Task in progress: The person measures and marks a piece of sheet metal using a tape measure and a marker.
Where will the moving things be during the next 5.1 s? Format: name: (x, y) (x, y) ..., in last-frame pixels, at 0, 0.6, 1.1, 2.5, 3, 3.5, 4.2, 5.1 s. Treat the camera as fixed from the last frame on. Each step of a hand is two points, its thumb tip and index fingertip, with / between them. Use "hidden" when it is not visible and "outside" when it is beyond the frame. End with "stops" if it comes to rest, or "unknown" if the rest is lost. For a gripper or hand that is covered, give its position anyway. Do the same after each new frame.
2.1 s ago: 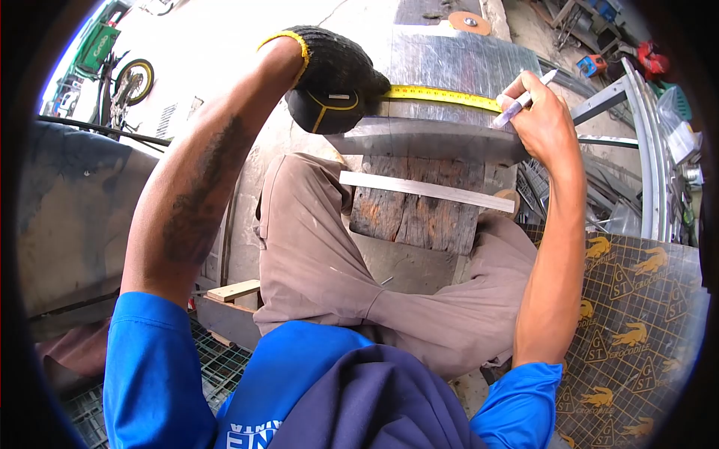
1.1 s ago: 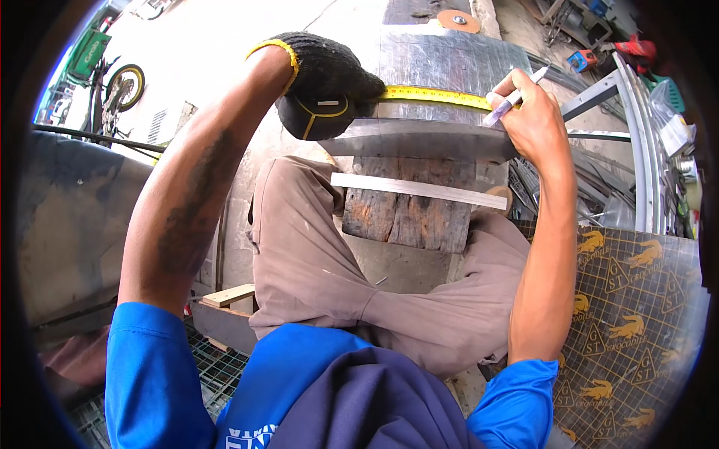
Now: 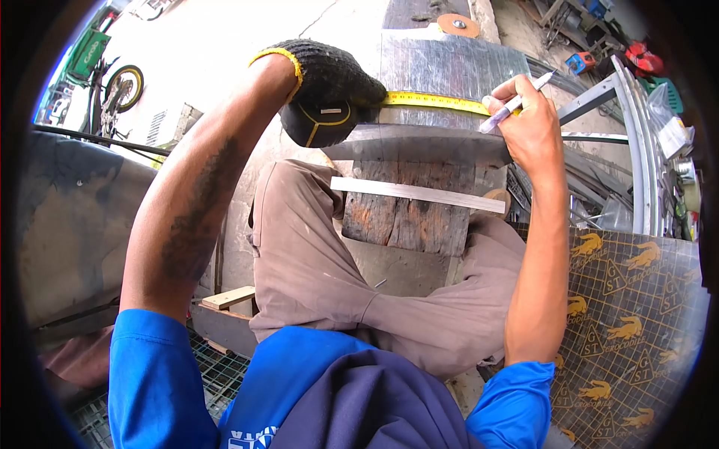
white marker pen: (516, 102) (516, 101) (527, 88) (490, 78) (545, 53) (460, 63) (452, 53) (456, 54)
right hand: (487, 102)/(499, 97) (489, 101)/(502, 97) (498, 65)/(508, 73) (441, 42)/(438, 51) (529, 6)/(492, 10) (406, 34)/(401, 60) (404, 51)/(419, 77) (405, 56)/(418, 70)

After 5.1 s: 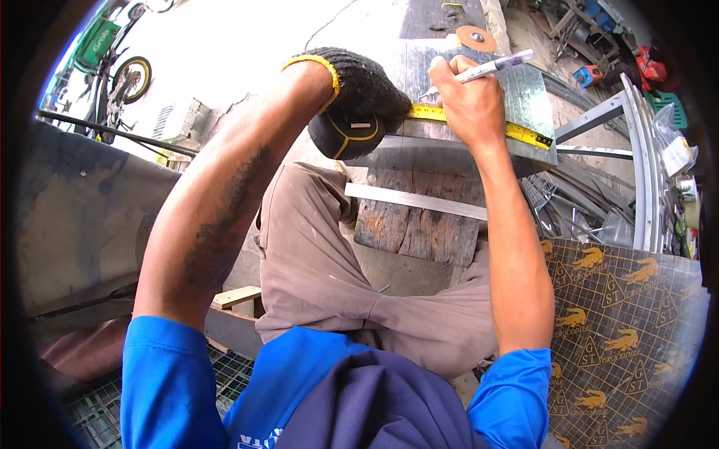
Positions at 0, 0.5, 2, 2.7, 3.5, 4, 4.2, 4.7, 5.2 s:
black and yellow tape measure: (349, 134) (340, 146) (355, 79) (360, 81) (350, 77) (343, 79) (339, 78) (337, 77) (360, 78)
white marker pen: (481, 72) (601, 135) (511, 95) (518, 94) (516, 95) (516, 96) (514, 93) (516, 94) (532, 96)
left hand: (411, 108)/(373, 107) (403, 117)/(365, 108) (421, 61)/(384, 59) (431, 63)/(387, 63) (369, 53)/(351, 49) (347, 48)/(338, 43) (337, 48)/(332, 41) (321, 39)/(321, 34) (348, 50)/(343, 45)
right hand: (432, 70)/(443, 85) (586, 84)/(563, 99) (503, 75)/(508, 73) (508, 76)/(515, 75) (506, 79)/(512, 79) (508, 79)/(513, 79) (508, 77)/(512, 79) (509, 79)/(512, 78) (507, 69)/(517, 70)

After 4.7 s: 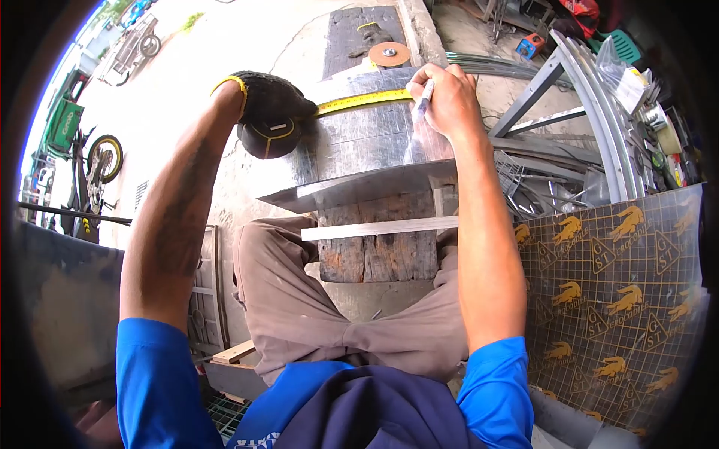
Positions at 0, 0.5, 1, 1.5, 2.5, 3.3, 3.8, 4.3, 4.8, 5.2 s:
black and yellow tape measure: (271, 135) (281, 132) (302, 129) (300, 131) (284, 134) (255, 257) (355, 300) (350, 290) stops
white marker pen: (425, 99) (435, 97) (360, 59) (354, 55) (351, 56) (539, 115) (547, 136) (559, 153) (569, 155) (582, 159)
flat metal straightedge strip: (386, 227) (386, 227) (386, 227) (386, 227) (386, 227) (386, 227) (386, 227) (387, 221) (402, 222) (424, 222)
left hand: (255, 99)/(254, 93) (279, 103)/(274, 99) (296, 100)/(288, 97) (303, 103)/(294, 101) (312, 106)/(298, 109) (324, 205)/(291, 175) (400, 280)/(381, 253) (368, 236)/(361, 227) (383, 245)/(399, 223) (404, 245)/(413, 226)
right hand: (413, 87)/(417, 85) (403, 80)/(414, 76) (311, 65)/(330, 82) (316, 70)/(338, 84) (316, 75)/(338, 82) (518, 60)/(499, 68) (528, 88)/(501, 87) (536, 104)/(505, 108) (549, 106)/(518, 107) (570, 111)/(535, 110)

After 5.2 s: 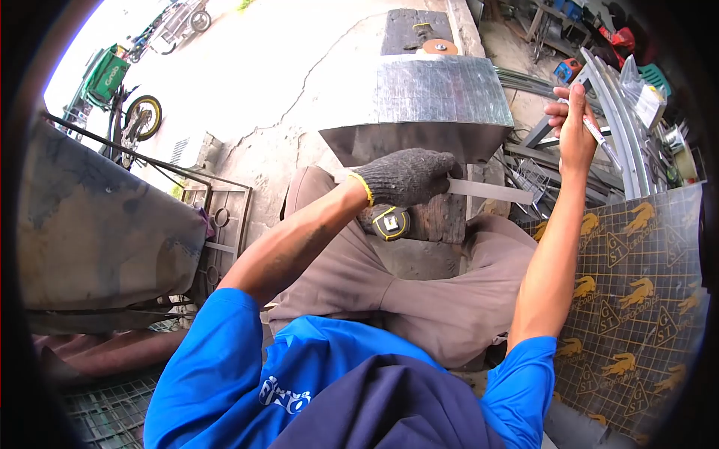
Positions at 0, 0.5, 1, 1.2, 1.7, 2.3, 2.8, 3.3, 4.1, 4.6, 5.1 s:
white marker pen: (592, 129) (586, 126) (565, 118) (445, 172) (385, 183) stops
flat metal straightedge strip: (458, 186) (369, 112) (374, 114) (376, 116) (381, 120) stops
left hand: (443, 188)/(452, 175) (372, 91)/(371, 74) (366, 92)/(366, 75) (362, 108)/(374, 77) (353, 113)/(366, 102) (356, 112)/(368, 101) (356, 113)/(367, 105) (360, 110)/(371, 97) (378, 106)/(377, 70) stops
right hand: (579, 87)/(555, 91) (569, 85)/(550, 89) (546, 77)/(527, 83) (416, 136)/(424, 125) (371, 170)/(379, 143) (374, 167)/(380, 142) stops

